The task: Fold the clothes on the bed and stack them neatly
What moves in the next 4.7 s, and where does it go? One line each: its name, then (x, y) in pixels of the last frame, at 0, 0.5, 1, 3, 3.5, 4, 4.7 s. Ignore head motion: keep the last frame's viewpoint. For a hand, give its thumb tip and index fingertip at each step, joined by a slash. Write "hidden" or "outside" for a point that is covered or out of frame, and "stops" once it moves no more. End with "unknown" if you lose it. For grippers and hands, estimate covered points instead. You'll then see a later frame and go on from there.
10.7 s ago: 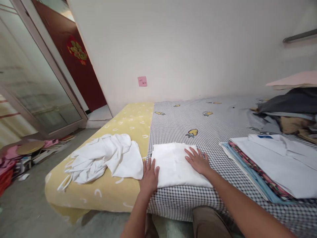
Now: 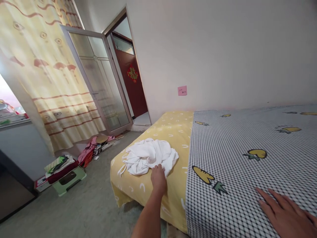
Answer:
white short-sleeved collared shirt: (158, 155) (188, 171) (203, 193) (219, 220) outside outside outside
left hand: (162, 168)/(162, 169) (231, 207)/(227, 208) (173, 175)/(164, 166) outside (207, 211)/(204, 195) (251, 200)/(259, 186) (193, 198)/(195, 197)

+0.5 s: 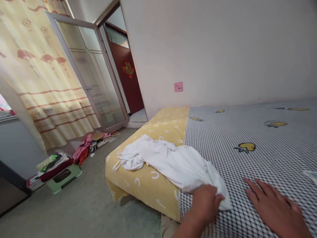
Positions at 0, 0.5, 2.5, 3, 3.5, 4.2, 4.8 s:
white short-sleeved collared shirt: (181, 165) (195, 185) (208, 209) outside outside outside outside
left hand: (220, 197)/(216, 197) (166, 170)/(158, 161) outside (197, 202)/(195, 187) (237, 189)/(245, 176) (185, 191)/(186, 189) unknown
right hand: (248, 193)/(246, 180) (247, 191)/(246, 179) (245, 234)/(238, 223) outside outside outside unknown

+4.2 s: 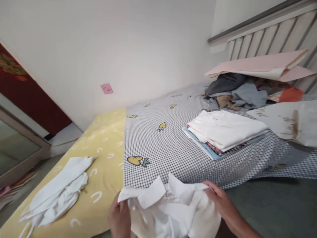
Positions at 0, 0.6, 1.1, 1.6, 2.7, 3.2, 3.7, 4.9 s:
white short-sleeved collared shirt: (168, 210) (194, 207) (157, 166) (157, 167) (158, 175) (162, 174) (158, 169) (157, 177)
right hand: (203, 187)/(200, 188) (211, 174)/(207, 175) (173, 135)/(173, 127) (176, 150)/(174, 148) (193, 178)/(193, 174) (211, 191)/(211, 185) (186, 210)/(180, 205) (193, 172)/(193, 159)

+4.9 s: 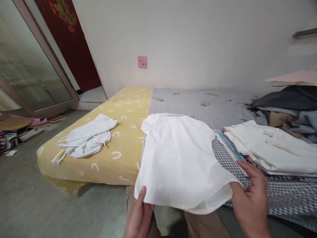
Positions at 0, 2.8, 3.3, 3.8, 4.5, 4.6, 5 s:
white short-sleeved collared shirt: (181, 162) (186, 152) (186, 160) (194, 160) stops
right hand: (234, 175)/(239, 162) (160, 126)/(161, 122) (184, 139)/(187, 134) (176, 184)/(171, 177) (173, 180)/(166, 177) (173, 181)/(166, 177) (176, 184)/(165, 180)

